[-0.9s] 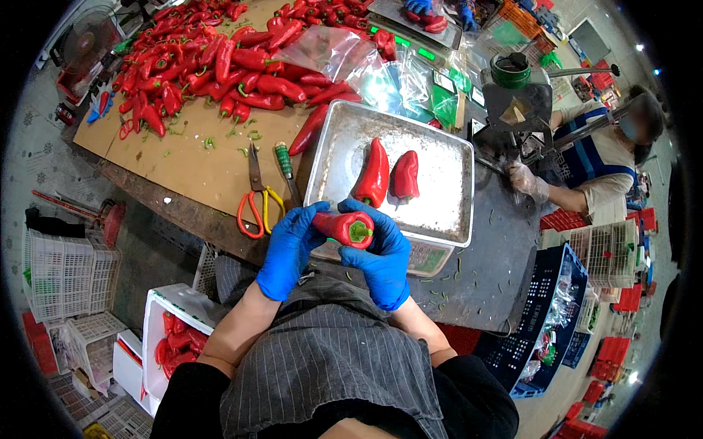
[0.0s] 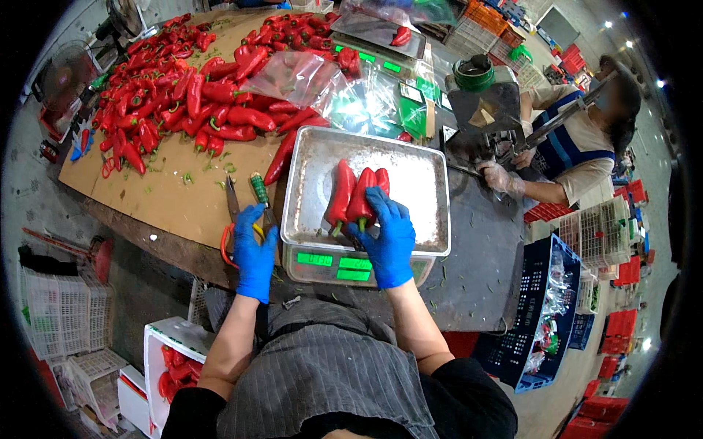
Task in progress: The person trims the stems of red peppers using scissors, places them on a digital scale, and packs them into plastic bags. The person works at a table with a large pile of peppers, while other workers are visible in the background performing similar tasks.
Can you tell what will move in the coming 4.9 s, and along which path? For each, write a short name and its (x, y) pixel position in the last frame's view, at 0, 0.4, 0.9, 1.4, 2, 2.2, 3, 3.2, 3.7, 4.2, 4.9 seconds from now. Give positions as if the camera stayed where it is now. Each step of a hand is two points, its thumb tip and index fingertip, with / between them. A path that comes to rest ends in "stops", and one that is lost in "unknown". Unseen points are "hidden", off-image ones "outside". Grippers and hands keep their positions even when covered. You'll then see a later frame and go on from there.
clear plastic bag with green label: (294, 79) (294, 79) (294, 79) (294, 79) (301, 79) (345, 72) (259, 92) (211, 127) (142, 158) (171, 173) (125, 200)
clear plastic bag with green label: hidden hidden hidden hidden hidden hidden (338, 92) (389, 21) (383, 99) stops
left hand: (275, 231)/(259, 208) (277, 240)/(275, 217) (266, 232)/(263, 215) (266, 234)/(261, 220) (261, 233)/(259, 218) (263, 234)/(260, 220) (261, 111)/(263, 100) (202, 139)/(204, 127) (146, 167)/(150, 143) (143, 219)/(145, 176) (96, 231)/(92, 210)
right hand: (360, 226)/(374, 195) (403, 239)/(418, 218) (293, 232)/(283, 184) (299, 52)/(304, 38) (312, 100)/(317, 86) (349, 69)/(352, 71) (349, 92)/(345, 88) (406, 49)/(406, 28) (370, 119)/(368, 84) (249, 223)/(232, 201) (279, 248)/(290, 205)

